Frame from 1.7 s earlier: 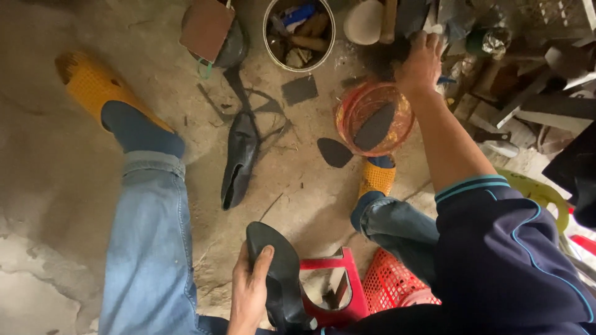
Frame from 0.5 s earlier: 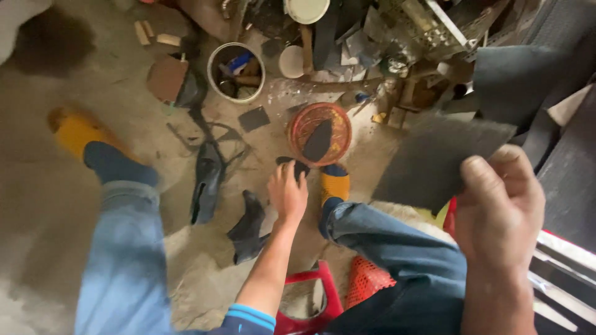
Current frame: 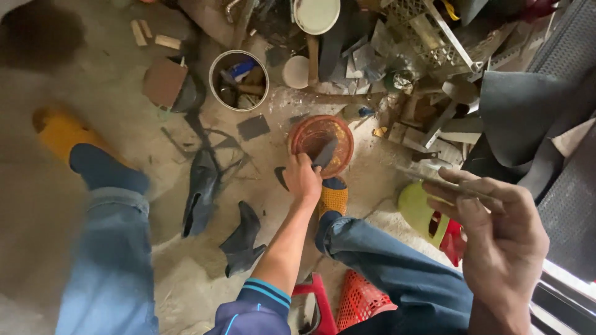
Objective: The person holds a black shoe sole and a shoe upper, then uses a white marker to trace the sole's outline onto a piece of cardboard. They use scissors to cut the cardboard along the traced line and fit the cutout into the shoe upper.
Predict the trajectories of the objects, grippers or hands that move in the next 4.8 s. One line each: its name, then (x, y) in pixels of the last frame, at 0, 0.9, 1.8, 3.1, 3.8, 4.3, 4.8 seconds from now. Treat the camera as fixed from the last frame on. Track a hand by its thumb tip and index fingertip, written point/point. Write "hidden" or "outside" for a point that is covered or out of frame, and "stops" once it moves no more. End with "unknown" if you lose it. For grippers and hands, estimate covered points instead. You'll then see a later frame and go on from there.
black treaded rubber half sole: (325, 154) outside outside outside outside outside outside
grey rectangular cardboard-like sheet: (449, 184) outside outside outside outside outside outside
left hand: (318, 166)/(307, 159) outside outside outside outside outside outside
right hand: (464, 199)/(467, 190) outside outside outside outside outside outside

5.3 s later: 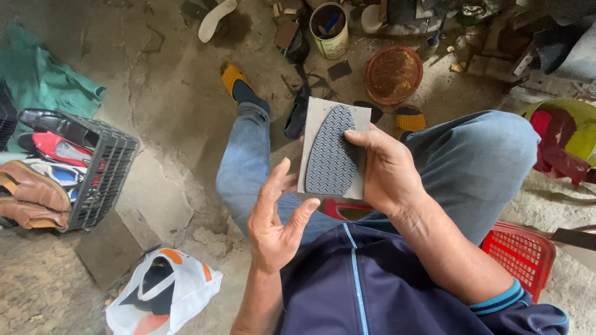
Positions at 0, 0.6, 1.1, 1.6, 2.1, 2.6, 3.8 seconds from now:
black treaded rubber half sole: (332, 152) (324, 179) (333, 161) (325, 155) (368, 37) (379, 16) (374, 10)
grey rectangular cardboard-like sheet: (334, 149) (328, 172) (336, 156) (329, 151) (374, 31) (386, 13) (382, 4)
left hand: (316, 202)/(281, 164) (308, 203)/(305, 194) (313, 213)/(297, 182) (306, 194)/(299, 171) (283, 61)/(286, 43) outside outside
right hand: (348, 134)/(337, 120) (345, 176)/(327, 153) (352, 147)/(338, 129) (342, 139)/(330, 125) (384, 18)/outside outside outside

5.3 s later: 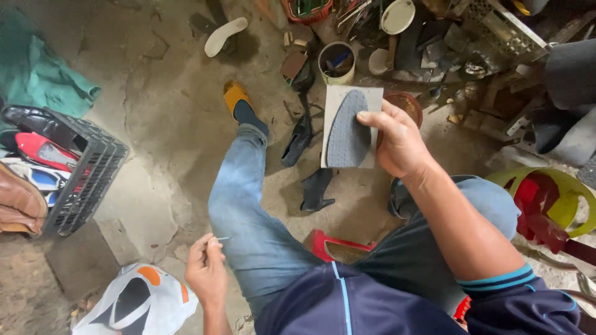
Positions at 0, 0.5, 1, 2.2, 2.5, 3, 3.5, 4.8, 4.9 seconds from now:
black treaded rubber half sole: (348, 130) (350, 214) (357, 238) (363, 223) (370, 215) (369, 226) (358, 245) (352, 230) (352, 228)
grey rectangular cardboard-like sheet: (352, 128) (356, 210) (361, 233) (373, 216) (379, 208) (380, 220) (363, 239) (366, 233) (367, 233)
thin white marker pen with blue tip: (218, 239) (261, 248) (337, 280) (336, 278) (341, 261) (323, 308) (339, 301) (370, 290) (375, 294)
left hand: (210, 243)/(213, 238) (269, 244)/(273, 238) (346, 269)/(353, 265) (341, 264)/(349, 260) (339, 273)/(345, 272) (329, 296)/(338, 292) (347, 286)/(354, 281) (375, 279)/(382, 273) (379, 287)/(386, 278)
right hand: (361, 118)/(355, 103) (365, 208)/(359, 192) (366, 234)/(361, 208) (383, 221)/(384, 196) (392, 214)/(394, 194) (392, 226)/(389, 198) (368, 250)/(365, 225) (362, 245)/(365, 219) (362, 245)/(364, 215)

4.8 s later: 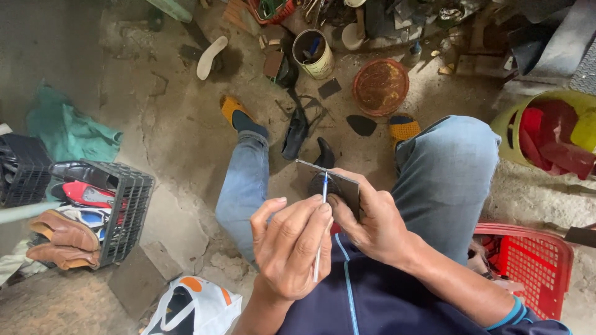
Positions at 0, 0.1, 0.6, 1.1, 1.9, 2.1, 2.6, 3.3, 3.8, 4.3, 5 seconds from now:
black treaded rubber half sole: (321, 188) (321, 187) (322, 191) (323, 197) (324, 196) (320, 188) (331, 176) stops
grey rectangular cardboard-like sheet: (335, 188) (337, 188) (334, 192) (331, 195) (330, 193) (331, 187) (336, 172) (333, 175) (334, 177) (335, 174) (337, 173)
thin white marker pen with blue tip: (320, 228) (326, 231) (305, 228) (296, 221) (300, 223) (313, 227) (331, 223) (327, 213) (323, 205) (329, 206) (333, 212)
left hand: (324, 218)/(328, 211) (329, 224)/(333, 214) (313, 218)/(317, 212) (304, 213)/(307, 207) (308, 213)/(309, 206) (321, 219)/(324, 211) (337, 217)/(344, 214) (338, 206)/(343, 199) (332, 201)/(336, 192) (339, 203)/(343, 194) (344, 201)/(349, 195)
right hand: (334, 200)/(331, 176) (334, 200)/(330, 173) (331, 203)/(331, 177) (328, 204)/(326, 180) (330, 201)/(328, 181) (331, 198)/(330, 176) (347, 168)/(352, 172) (348, 167)/(340, 174) (360, 148)/(338, 168) (348, 166)/(344, 173) (347, 170)/(345, 178)

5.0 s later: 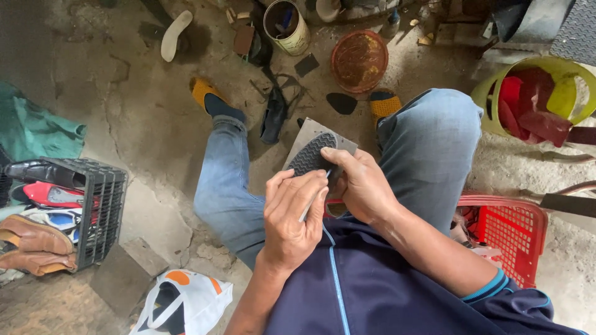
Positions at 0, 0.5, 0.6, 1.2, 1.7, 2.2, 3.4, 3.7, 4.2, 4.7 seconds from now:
black treaded rubber half sole: (312, 158) (316, 162) (313, 165) (317, 166) (320, 167) (318, 170) (315, 187) (295, 175) (307, 178) (302, 171)
grey rectangular cardboard-like sheet: (317, 156) (319, 159) (316, 162) (317, 164) (321, 164) (320, 167) (314, 185) (289, 174) (295, 177) (287, 176)
thin white marker pen with blue tip: (313, 199) (309, 212) (309, 210) (303, 221) (291, 219) (291, 227) hidden hidden hidden hidden
left hand: (324, 187)/(329, 180) (314, 202)/(320, 201) (318, 201)/(323, 198) (310, 209)/(317, 210) (294, 215)/(299, 221) (303, 218)/(307, 221) (299, 211)/(297, 210) (282, 199)/(282, 208) (288, 214)/(260, 194) (309, 208)/(265, 181)
right hand: (327, 152)/(325, 160) (328, 147)/(326, 155) (323, 149)/(327, 161) (324, 148)/(322, 158) (328, 147)/(318, 148) (325, 149)/(318, 153) (320, 170)/(314, 180) (311, 180)/(295, 169) (311, 185)/(295, 166) (307, 173)/(289, 163)

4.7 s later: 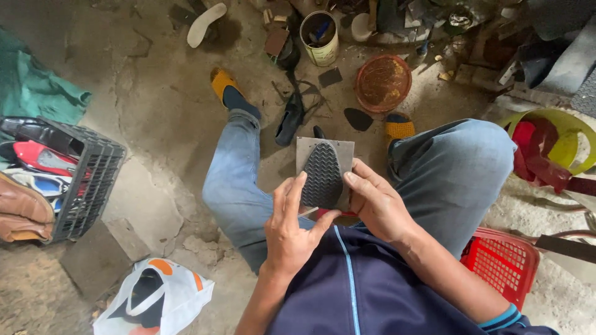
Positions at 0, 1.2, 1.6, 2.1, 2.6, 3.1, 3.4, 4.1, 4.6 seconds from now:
black treaded rubber half sole: (321, 176) (333, 136) hidden hidden hidden hidden (446, 46) (446, 46) hidden
grey rectangular cardboard-like sheet: (324, 175) (395, 13) (413, 18) (407, 21) (413, 3) (402, 6) outside outside outside
thin white marker pen with blue tip: hidden hidden hidden (326, 48) outside outside outside stops
left hand: (338, 210)/(302, 176) (334, 144)/(323, 139) (380, 103)/(369, 100) (314, 60)/(327, 74) outside outside outside outside outside
right hand: (347, 175)/(327, 163) (414, 10)/outside (434, 10)/(428, 2) (426, 13)/outside outside outside/(427, 4) outside outside outside

